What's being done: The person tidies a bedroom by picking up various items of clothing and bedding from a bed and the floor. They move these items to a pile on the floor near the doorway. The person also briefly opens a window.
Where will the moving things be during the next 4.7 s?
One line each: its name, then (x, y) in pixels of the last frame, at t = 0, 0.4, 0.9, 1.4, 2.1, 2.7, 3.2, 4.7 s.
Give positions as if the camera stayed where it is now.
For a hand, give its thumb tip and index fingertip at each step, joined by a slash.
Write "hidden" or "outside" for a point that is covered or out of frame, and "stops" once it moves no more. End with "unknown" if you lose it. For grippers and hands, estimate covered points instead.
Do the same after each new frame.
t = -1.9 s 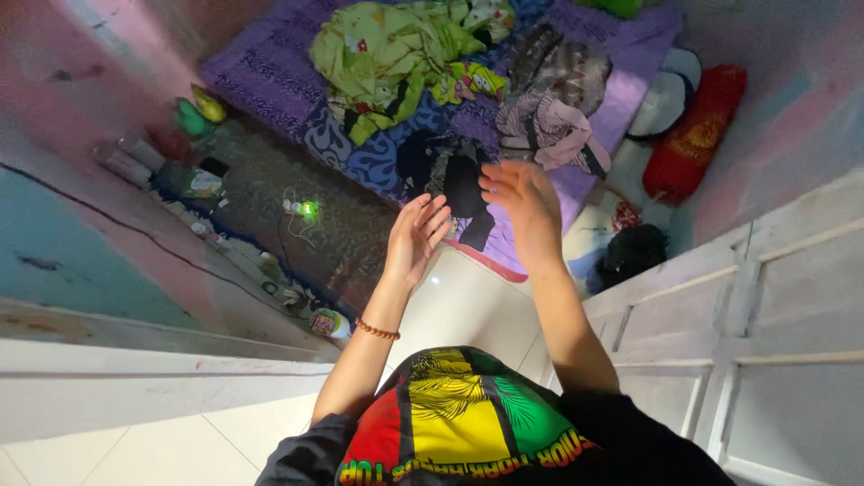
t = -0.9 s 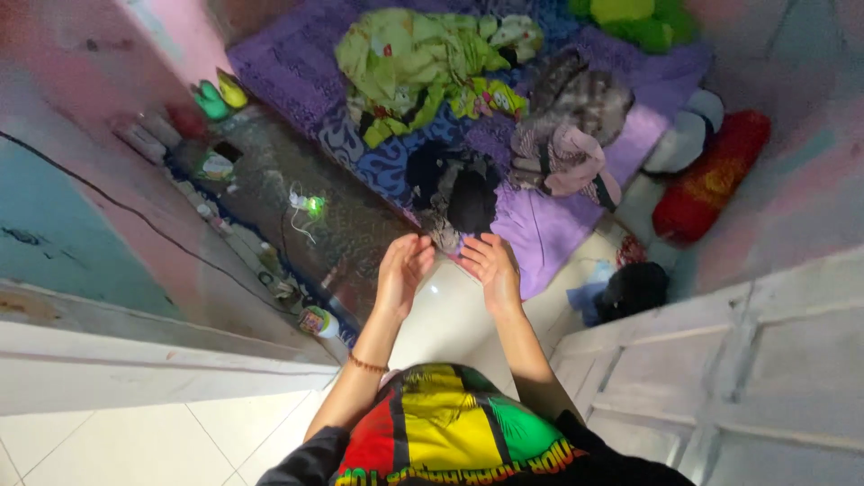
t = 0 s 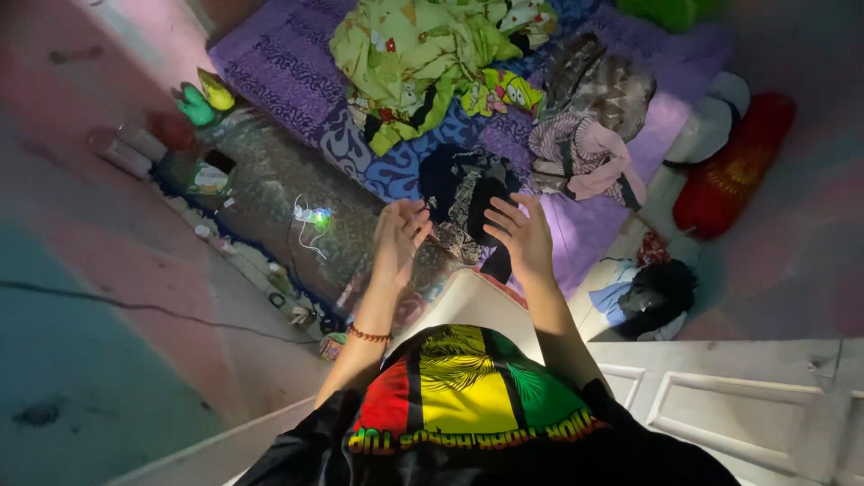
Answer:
left hand: (390, 209)/(404, 205) (375, 151)/(391, 149) (384, 94)/(390, 93) (361, 99)/(362, 97) (263, 186)/(267, 179) (208, 205)/(213, 199) (251, 163)/(257, 158) (450, 28)/(467, 33)
right hand: (531, 203)/(512, 198) (503, 135)/(480, 137) (489, 58)/(466, 69) (428, 38)/(409, 54) (313, 118)/(301, 137) (269, 128)/(259, 148) (355, 74)/(338, 90) (618, 51)/(592, 55)

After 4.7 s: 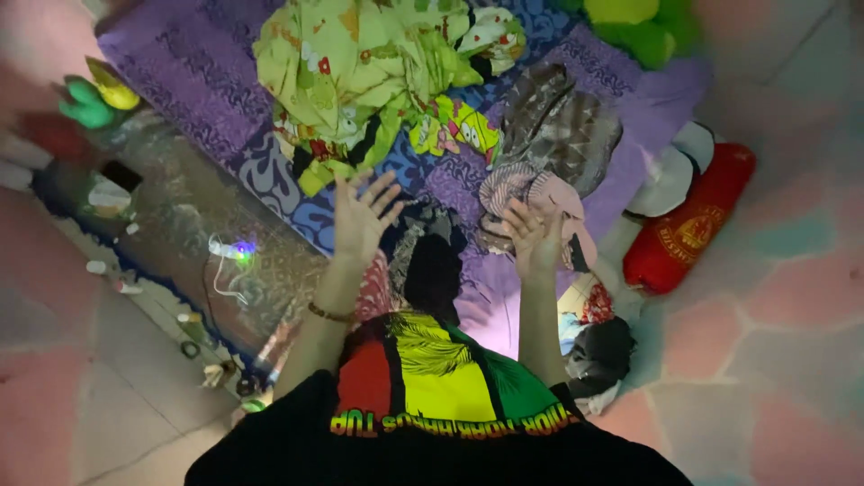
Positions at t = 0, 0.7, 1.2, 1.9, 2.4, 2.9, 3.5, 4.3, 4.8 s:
left hand: (337, 179)/(369, 172) outside outside outside outside outside outside outside outside
right hand: (561, 212)/(533, 202) (502, 15)/(466, 20) (551, 4)/(522, 10) outside outside outside outside outside outside

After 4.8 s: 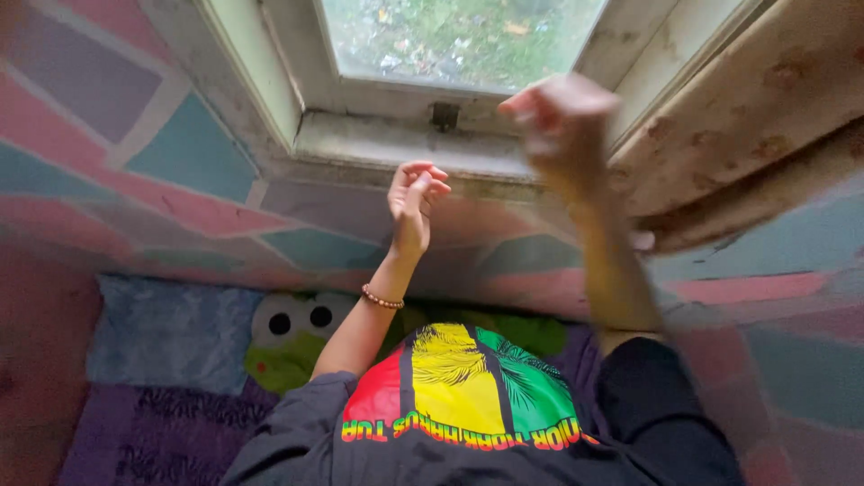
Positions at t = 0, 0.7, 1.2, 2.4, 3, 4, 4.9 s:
white-framed window sash: (459, 47) (458, 58) (510, 44) hidden hidden hidden hidden
left hand: (426, 174)/(428, 166) (364, 206)/(361, 199) (357, 215)/(356, 208) (338, 249)/(365, 237) (493, 404)/(505, 376) outside outside
right hand: (512, 100)/(525, 101) (443, 99)/(453, 102) (429, 109)/(457, 116) (473, 244)/(442, 231) (636, 374)/(581, 352) outside outside

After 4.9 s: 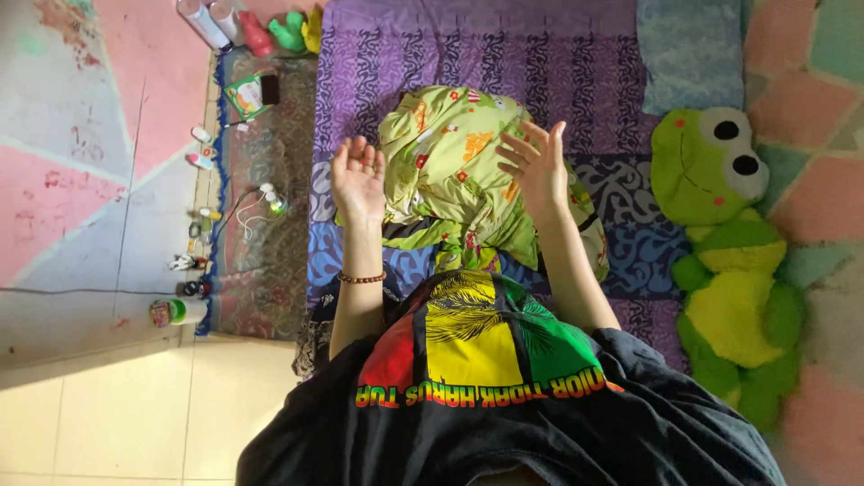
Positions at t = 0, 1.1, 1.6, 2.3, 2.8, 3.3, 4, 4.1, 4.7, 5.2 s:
left hand: (342, 147)/(349, 144) (368, 213)/(384, 211) (381, 233)/(387, 207) (406, 178)/(410, 154) (392, 104)/(413, 93) (394, 62)/(426, 60) (417, 68)/(462, 53) (411, 73)/(458, 55) (353, 129)/(381, 105) (342, 207)/(351, 171)
right hand: (563, 128)/(521, 122) (632, 137)/(577, 140) (650, 149)/(598, 142) (698, 168)/(653, 139) (686, 166)/(658, 134) (673, 165)/(656, 139) (625, 171)/(651, 149) (616, 163)/(637, 136) (591, 114)/(565, 89) (560, 86)/(514, 73)

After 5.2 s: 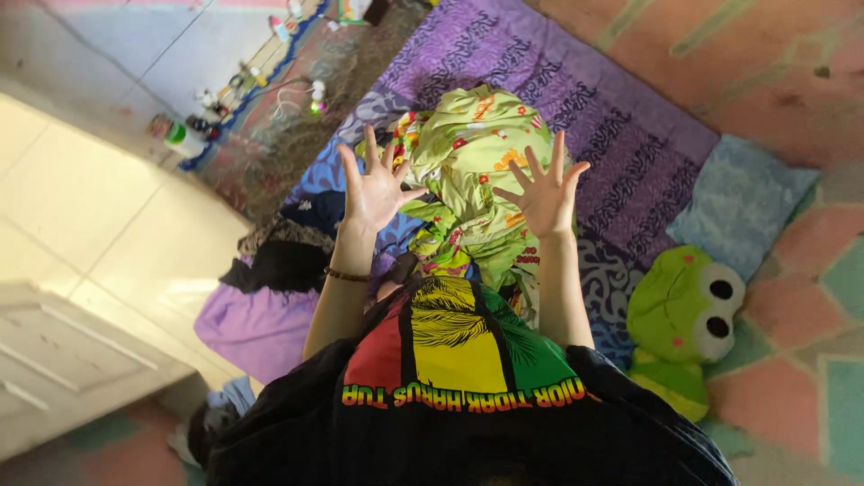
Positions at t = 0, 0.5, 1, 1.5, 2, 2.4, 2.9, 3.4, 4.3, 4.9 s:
left hand: (335, 148)/(369, 125) (270, 227)/(296, 188) (143, 299)/(160, 239) (74, 331)/(99, 273) outside outside outside outside outside outside
right hand: (591, 164)/(562, 130) (519, 152)/(479, 131) (390, 101)/(339, 90) (278, 118)/(240, 121) (16, 157)/(9, 161) outside outside outside outside outside

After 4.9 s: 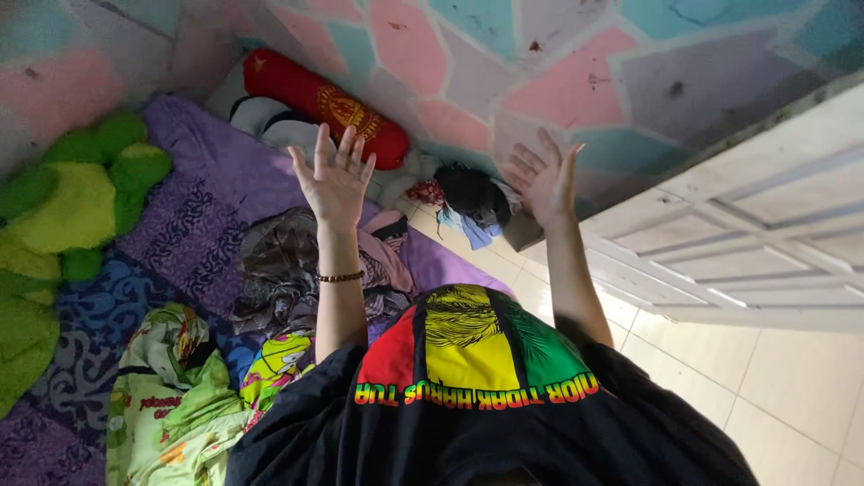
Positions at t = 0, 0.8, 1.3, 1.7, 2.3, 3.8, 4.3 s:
black garment: (471, 193) (471, 193) (471, 193) (471, 193) (471, 193) (471, 193) (444, 181)
left hand: (290, 151)/(326, 122) (288, 111)/(301, 85) (361, 128)/(367, 106) (346, 231)/(348, 195) (364, 363)/(365, 322) (377, 260)/(383, 243) (385, 260)/(389, 245)
right hand: (582, 147)/(540, 130) (531, 16)/(485, 31) (511, 13)/(472, 43) (495, 31)/(455, 60) (505, 139)/(462, 161) (441, 163)/(430, 183) (443, 194)/(451, 198)

